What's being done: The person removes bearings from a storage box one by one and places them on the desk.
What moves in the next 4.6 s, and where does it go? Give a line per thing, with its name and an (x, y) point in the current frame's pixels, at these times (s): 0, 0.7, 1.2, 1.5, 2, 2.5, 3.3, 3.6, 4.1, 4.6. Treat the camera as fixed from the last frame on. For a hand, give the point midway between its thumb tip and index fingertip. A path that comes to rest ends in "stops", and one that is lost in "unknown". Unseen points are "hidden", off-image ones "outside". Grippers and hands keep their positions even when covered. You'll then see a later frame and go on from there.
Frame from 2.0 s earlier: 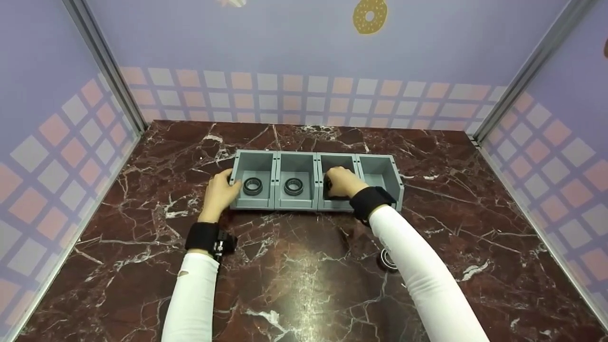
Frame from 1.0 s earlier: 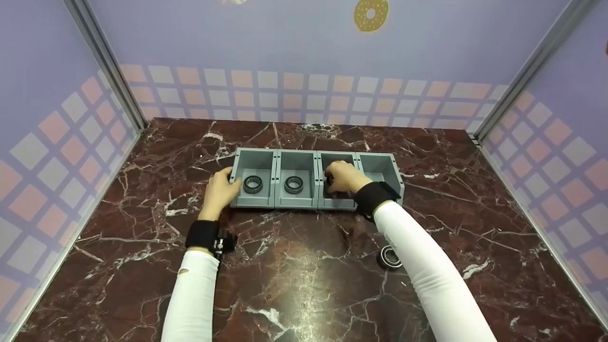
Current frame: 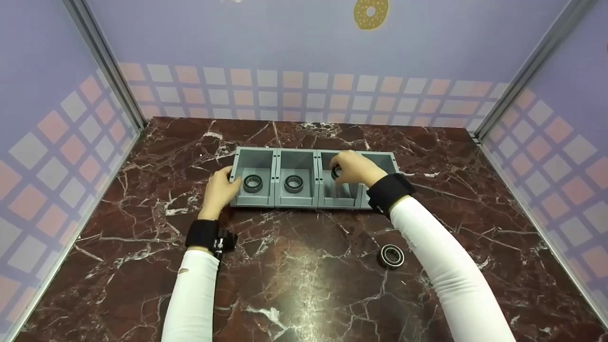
black and silver ball bearing: (337, 172) (341, 172) (342, 174) (343, 177) (345, 185) (345, 195) (344, 210) (345, 218) (345, 230) (343, 240)
right hand: (330, 173) (335, 172) (335, 175) (336, 177) (337, 185) (337, 194) (337, 211) (337, 218) (337, 229) (340, 240)

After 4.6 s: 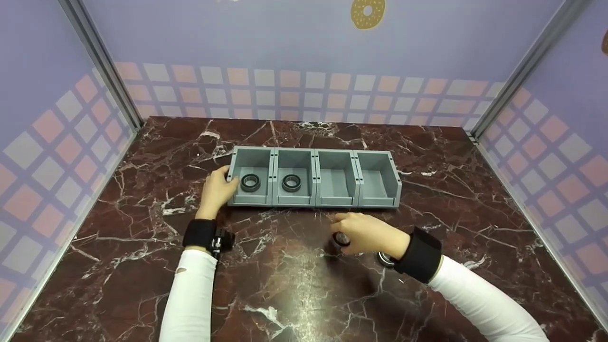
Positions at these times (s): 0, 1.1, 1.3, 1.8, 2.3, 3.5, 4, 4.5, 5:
black and silver ball bearing: (341, 238) (339, 254) stops
right hand: (337, 239) (336, 255) (337, 256) (334, 256) (334, 256) (334, 255) (333, 255) (333, 252) (335, 243)

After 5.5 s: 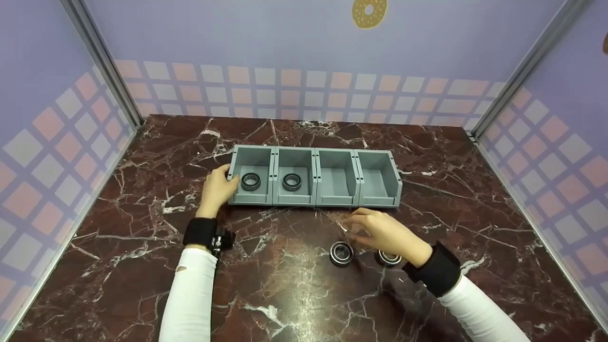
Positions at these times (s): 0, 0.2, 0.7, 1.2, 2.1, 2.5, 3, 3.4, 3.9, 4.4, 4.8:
right hand: (343, 226) (351, 219) (364, 204) (379, 191) (395, 176) (396, 174) (390, 171) stops

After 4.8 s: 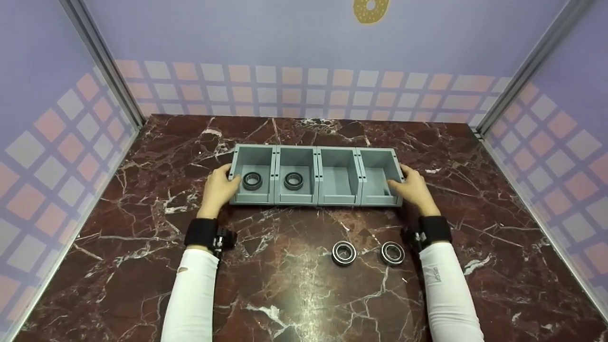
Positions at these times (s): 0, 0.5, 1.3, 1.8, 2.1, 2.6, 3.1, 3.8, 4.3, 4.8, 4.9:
left hand: (233, 166) (233, 166) (233, 166) (232, 165) (233, 166) (236, 167) (236, 165) (232, 163) (234, 157) (239, 149) (241, 147)

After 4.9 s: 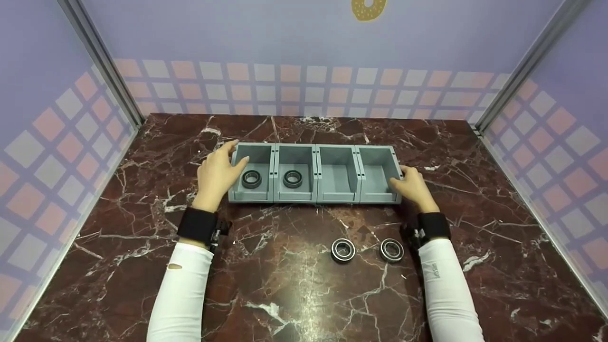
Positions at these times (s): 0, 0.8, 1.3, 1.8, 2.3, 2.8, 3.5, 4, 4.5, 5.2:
black and silver ball bearing: (293, 179) (293, 179) (293, 179) (293, 179) hidden hidden (305, 177) (304, 178) hidden hidden
left hand: (240, 146) (271, 141) (291, 147) (304, 158) (304, 164) (303, 168) (299, 176) stops

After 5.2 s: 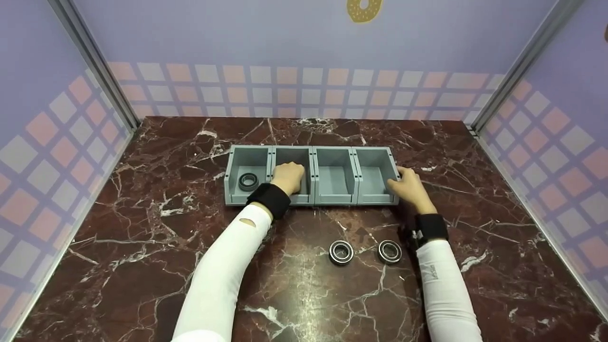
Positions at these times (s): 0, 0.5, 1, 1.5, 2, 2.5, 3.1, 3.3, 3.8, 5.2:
black and silver ball bearing: hidden hidden hidden hidden hidden hidden (302, 169) (302, 169) (303, 169) (306, 201)
left hand: (294, 177) (294, 175) (294, 175) (294, 177) (295, 177) (297, 173) (295, 168) (295, 168) (295, 169) (298, 201)

